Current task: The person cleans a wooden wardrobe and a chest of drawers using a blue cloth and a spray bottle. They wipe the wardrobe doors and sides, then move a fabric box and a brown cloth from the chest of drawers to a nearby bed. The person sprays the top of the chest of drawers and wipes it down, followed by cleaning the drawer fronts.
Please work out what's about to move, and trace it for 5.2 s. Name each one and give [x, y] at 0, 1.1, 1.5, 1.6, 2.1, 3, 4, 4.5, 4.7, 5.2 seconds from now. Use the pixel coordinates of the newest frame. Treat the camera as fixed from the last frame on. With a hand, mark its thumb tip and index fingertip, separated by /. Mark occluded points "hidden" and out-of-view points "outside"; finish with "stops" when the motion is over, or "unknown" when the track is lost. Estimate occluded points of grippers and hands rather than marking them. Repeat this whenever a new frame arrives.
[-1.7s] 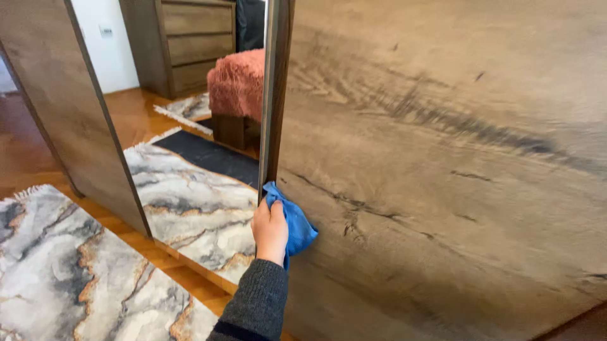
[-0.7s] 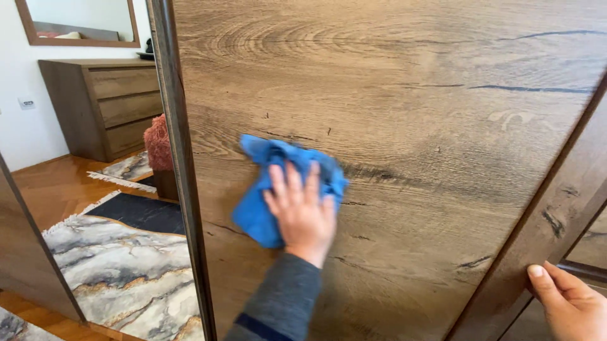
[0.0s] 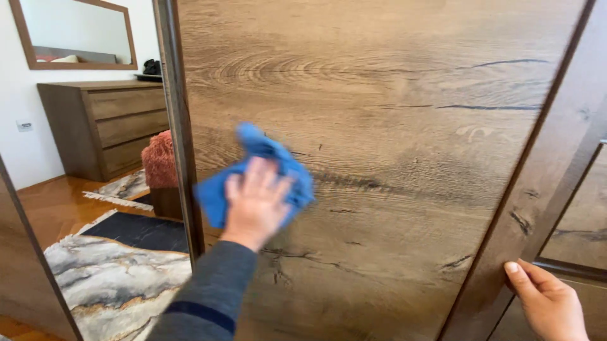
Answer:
blue cleaning cloth: [258, 180] [417, 235] [504, 126] [508, 147] [465, 258] [431, 177] [391, 293] [314, 179] [336, 234] [339, 292]
left hand: [292, 207]/[293, 179] [407, 250]/[437, 257] [527, 175]/[557, 141] [532, 190]/[562, 165] [481, 287]/[500, 279] [448, 216]/[472, 203] [387, 307]/[407, 310] [343, 212]/[348, 192] [354, 259]/[362, 247] [338, 303]/[355, 307]
right hand: [509, 270]/[514, 266] [490, 284]/[490, 273] [515, 285]/[489, 270] [523, 285]/[491, 270] [510, 323]/[473, 307] [490, 333]/[466, 324] outside/[479, 327] outside/[483, 330] outside/[483, 330] [492, 340]/[489, 323]

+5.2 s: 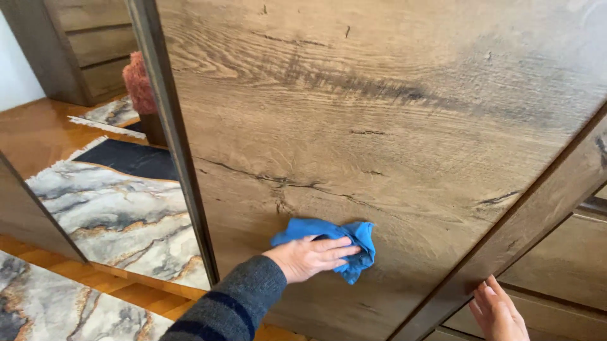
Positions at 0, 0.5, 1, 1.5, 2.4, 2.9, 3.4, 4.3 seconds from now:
blue cleaning cloth: [330, 244] [273, 120] [275, 216] [259, 161] [236, 235] [372, 261] [424, 273] [405, 299]
left hand: [329, 255]/[347, 259] [304, 159]/[309, 134] [304, 226]/[289, 203] [302, 188]/[285, 153] [252, 230]/[224, 228] [402, 280]/[389, 259] [436, 298]/[451, 295] [408, 322]/[430, 315]
right hand: [489, 294]/[487, 276] [490, 293]/[488, 278] [494, 297]/[496, 283] [494, 300]/[493, 284] [488, 308]/[496, 288] [488, 305]/[486, 281] [480, 310]/[456, 296] [476, 312]/[461, 294]

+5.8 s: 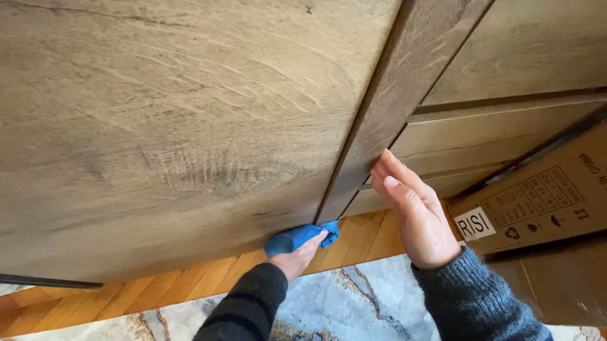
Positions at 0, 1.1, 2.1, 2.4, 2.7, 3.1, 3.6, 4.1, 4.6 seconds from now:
blue cleaning cloth: [302, 238] [296, 198] [261, 190] [95, 200] outside [179, 207] [213, 211] [10, 263] [177, 229]
left hand: [289, 233]/[315, 233] [293, 212]/[317, 202] [259, 211]/[284, 203] [147, 214]/[139, 194] [30, 238]/outside [222, 210]/[204, 193] [233, 233]/[240, 222] [41, 255]/outside [217, 222]/[177, 215]

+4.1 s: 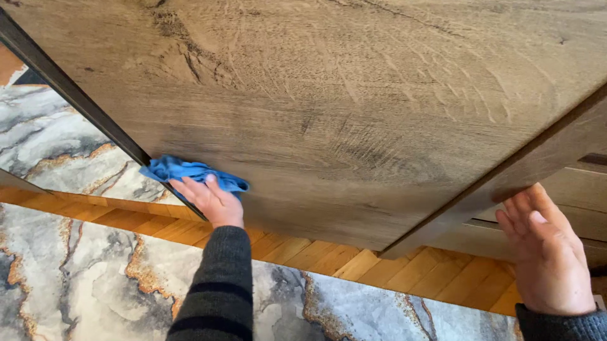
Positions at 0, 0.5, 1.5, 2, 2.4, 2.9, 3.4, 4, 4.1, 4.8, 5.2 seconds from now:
blue cleaning cloth: [193, 176] [302, 193] [196, 183] [283, 214] [382, 227] [382, 241] [342, 241] [224, 221] [223, 216] [388, 242] [372, 245]
left hand: [211, 178]/[183, 173] [334, 199]/[305, 182] [213, 185]/[187, 186] [268, 210]/[267, 211] [381, 238]/[364, 220] [365, 236]/[391, 242] [320, 223]/[340, 214] [208, 213]/[213, 209] [209, 211]/[213, 206] [361, 228]/[390, 235] [348, 232]/[371, 236]
right hand: [536, 221]/[532, 183] [532, 218]/[530, 179] [534, 224]/[535, 187] [527, 220]/[531, 183] [523, 217]/[526, 181] [530, 217]/[534, 178] [551, 219]/[552, 183] [552, 218]/[547, 192] [553, 220]/[551, 187] [526, 213]/[531, 169] [537, 214]/[542, 178]

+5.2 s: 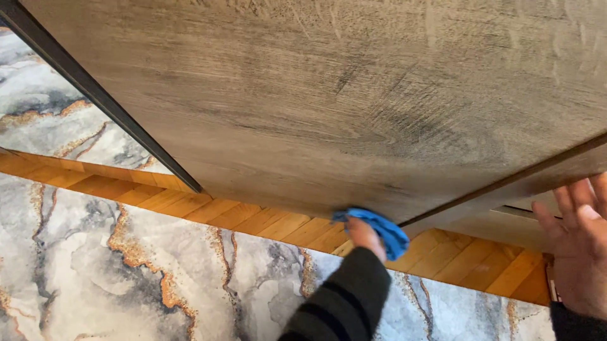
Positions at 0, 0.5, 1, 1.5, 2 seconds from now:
blue cleaning cloth: [375, 230] [262, 207] [187, 162] [183, 156] [270, 206]
left hand: [350, 215]/[374, 221] [246, 196]/[257, 193] [175, 158]/[170, 156] [181, 156]/[165, 161] [252, 199]/[263, 194]
right hand: [585, 212]/[596, 171] [592, 215]/[603, 175] [584, 214]/[595, 174] [601, 217]/[602, 183] [590, 216]/[602, 170]

